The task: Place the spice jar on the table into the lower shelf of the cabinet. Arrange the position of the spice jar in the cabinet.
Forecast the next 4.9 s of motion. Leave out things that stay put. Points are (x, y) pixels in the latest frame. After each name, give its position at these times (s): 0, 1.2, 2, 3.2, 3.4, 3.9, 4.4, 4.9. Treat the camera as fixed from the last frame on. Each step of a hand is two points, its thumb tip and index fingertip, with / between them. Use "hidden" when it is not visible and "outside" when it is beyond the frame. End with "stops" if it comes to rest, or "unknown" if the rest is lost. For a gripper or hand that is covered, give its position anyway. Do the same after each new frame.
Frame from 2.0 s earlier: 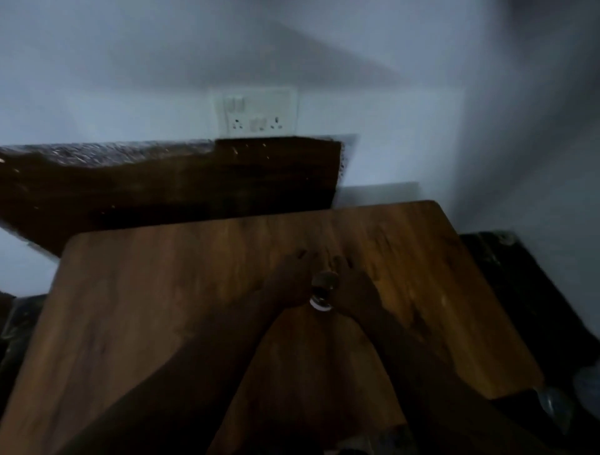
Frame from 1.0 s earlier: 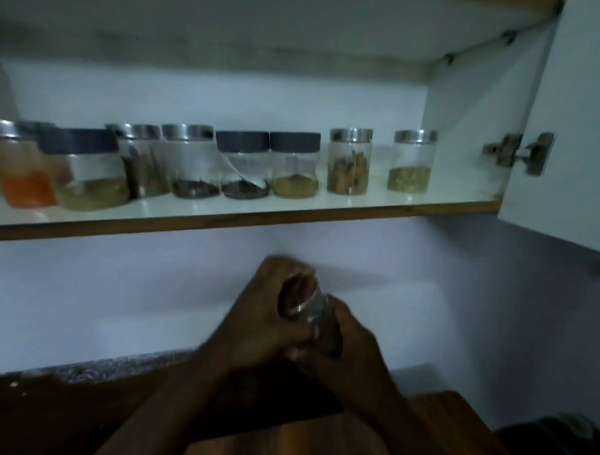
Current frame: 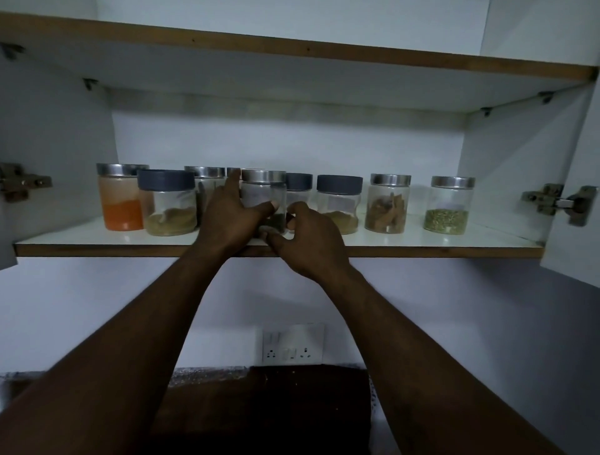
steel-lid jar of green fennel: (449, 205) (449, 205) (454, 204) (467, 205) (468, 205) stops
left hand: (275, 202)/(246, 172) (423, 238)/(424, 222) (445, 219)/(424, 202) (471, 213)/(439, 200) (473, 216)/(451, 207) (463, 229)/(442, 212) (468, 227)/(439, 214) (469, 229)/(439, 219)
right hand: (263, 230)/(288, 211) (436, 239)/(446, 237) (448, 215)/(464, 188) (473, 213)/(472, 216) (476, 223)/(482, 208) (475, 226)/(485, 210) (480, 225)/(490, 214) (476, 225)/(485, 219)

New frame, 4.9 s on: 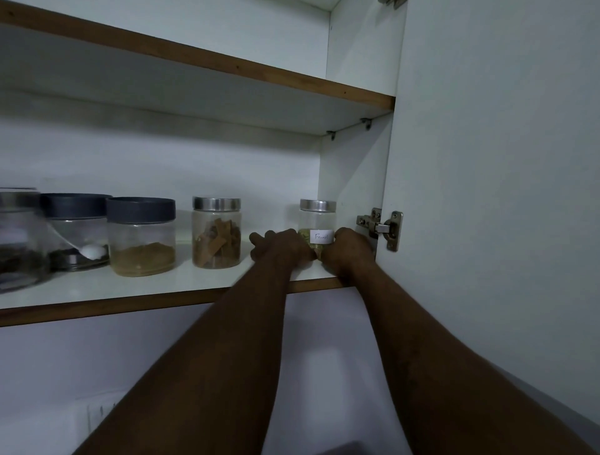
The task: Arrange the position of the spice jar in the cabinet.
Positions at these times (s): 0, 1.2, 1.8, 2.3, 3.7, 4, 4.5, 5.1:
steel-lid jar of cinnamon pieces: (217, 233) (217, 233) (217, 233) (217, 233) (259, 231) stops
left hand: (318, 255)/(294, 244) (309, 257)/(289, 247) (306, 260)/(287, 253) (247, 244)/(218, 242) (258, 252)/(239, 235) (258, 255)/(240, 238) (260, 253)/(238, 238) (167, 251)/(145, 244)
right hand: (320, 251)/(331, 243) (322, 250)/(334, 241) (317, 255)/(332, 232) (310, 247)/(325, 233) (260, 253)/(280, 230) (265, 253)/(284, 230) (266, 251)/(285, 230) (250, 252)/(256, 251)

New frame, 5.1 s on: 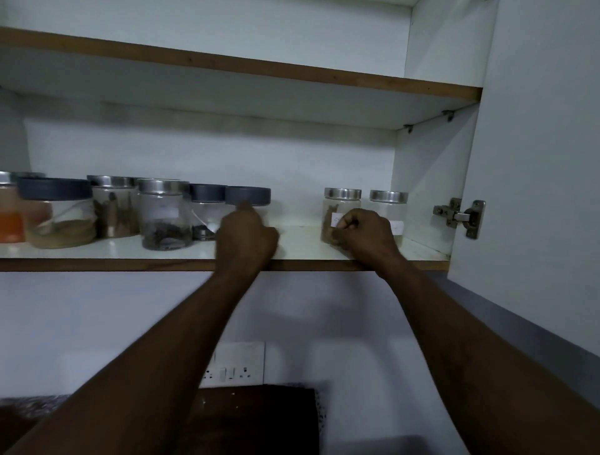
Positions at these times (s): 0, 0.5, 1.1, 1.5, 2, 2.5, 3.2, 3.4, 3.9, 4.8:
grey-lid coriander powder jar: (247, 210) (263, 217) (288, 216) (296, 215) stops
grey-lid black pepper jar with spoon: (207, 212) (207, 212) (207, 212) (207, 212) (207, 212) (207, 212) (205, 211) (205, 211) (246, 214) (260, 213)
left hand: (270, 229)/(254, 223) (277, 241)/(237, 210) (289, 238)/(275, 217) (301, 235)/(278, 218) (304, 235)/(276, 213) (292, 241)/(266, 227) (219, 234)/(179, 217) (227, 231)/(188, 217) (250, 230)/(237, 224) (256, 220)/(248, 223)
right hand: (334, 233)/(339, 233) (271, 240)/(283, 206) (295, 234)/(311, 210) (302, 230)/(318, 213) (304, 228)/(321, 214) (311, 230)/(321, 222) (257, 245)/(258, 246) (242, 242)/(254, 233) (246, 239)/(271, 215) (258, 232)/(274, 217)

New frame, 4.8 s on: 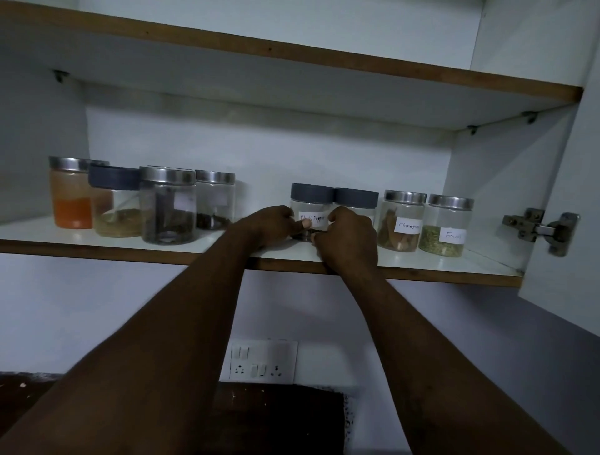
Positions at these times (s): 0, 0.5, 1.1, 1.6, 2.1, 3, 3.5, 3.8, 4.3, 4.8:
steel-lid black pepper jar: (168, 205) (168, 205) (162, 202) (254, 208) (262, 206) (268, 204) stops
left hand: (312, 220)/(300, 222) (293, 223)/(278, 218) (191, 214)/(126, 167) (254, 226)/(238, 199) (259, 220)/(245, 208) (228, 204)/(204, 169) (216, 197)/(206, 167) (232, 202)/(209, 166) (225, 197)/(202, 182) (226, 222)/(209, 191)
right hand: (315, 233)/(331, 218) (311, 231)/(322, 229) (234, 240)/(237, 222) (252, 232)/(276, 198) (262, 228)/(280, 204) (213, 238)/(220, 217) (212, 230)/(241, 198) (211, 231)/(240, 198) (212, 230)/(235, 197) (223, 227)/(236, 202)

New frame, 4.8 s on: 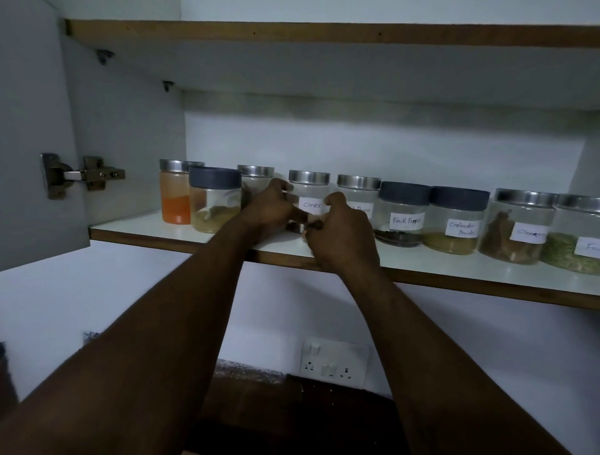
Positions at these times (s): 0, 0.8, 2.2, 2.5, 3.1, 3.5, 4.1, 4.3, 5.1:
grey-lid garam masala jar: (215, 200) (215, 200) (215, 200) (215, 200) (230, 199) (253, 201) (253, 200) (250, 200) (246, 198)
steel-lid jar of cinnamon sticks: (255, 190) (255, 190) (255, 190) (255, 190) (255, 190) (255, 190) (255, 190) (255, 190) (237, 180)
left hand: (313, 223)/(293, 191) (308, 224)/(301, 193) (307, 232)/(286, 208) (221, 210)/(214, 205) (251, 204)/(228, 189) (253, 209)/(248, 200) (257, 210)/(246, 190) (226, 151)/(220, 154) (278, 169)/(263, 175)
right hand: (312, 228)/(325, 202) (311, 230)/(322, 210) (318, 230)/(320, 226) (284, 238)/(285, 232) (245, 223)/(256, 196) (257, 220)/(279, 187) (254, 218)/(282, 186) (244, 216)/(282, 184) (239, 212)/(281, 179)

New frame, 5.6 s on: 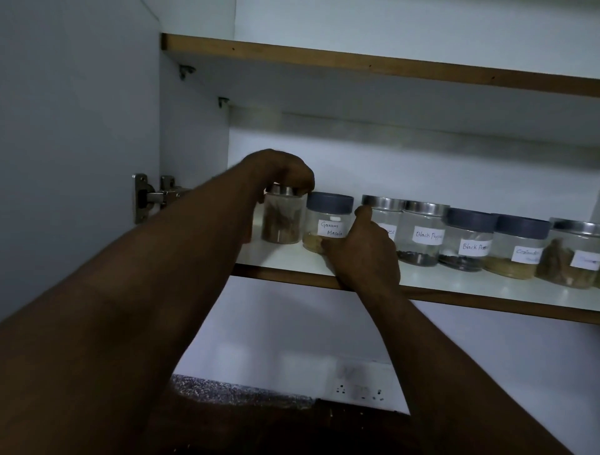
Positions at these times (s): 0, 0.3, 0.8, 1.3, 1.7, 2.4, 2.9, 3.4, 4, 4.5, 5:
steel-lid jar of red chilli powder: (247, 230) (247, 230) (247, 230) (247, 230) (247, 230) (247, 230) (247, 230) (234, 217) (222, 215) (215, 216) (220, 214)
left hand: (299, 195)/(294, 197) (296, 207)/(306, 196) (283, 208)/(294, 184) (288, 208)/(299, 181) (288, 208)/(297, 183) (320, 213)/(318, 189) (281, 177)/(257, 147) (260, 201)/(248, 178) (249, 198)/(245, 178) (251, 194)/(246, 178) (254, 195)/(248, 179)
right hand: (322, 239)/(358, 209) (322, 238)/(357, 211) (324, 240)/(358, 213) (322, 241)/(356, 213) (324, 240)/(359, 211) (330, 242)/(351, 230) (335, 241)/(355, 221) (311, 242)/(320, 251) (268, 248)/(270, 249) (227, 246)/(248, 216) (229, 246)/(247, 219)

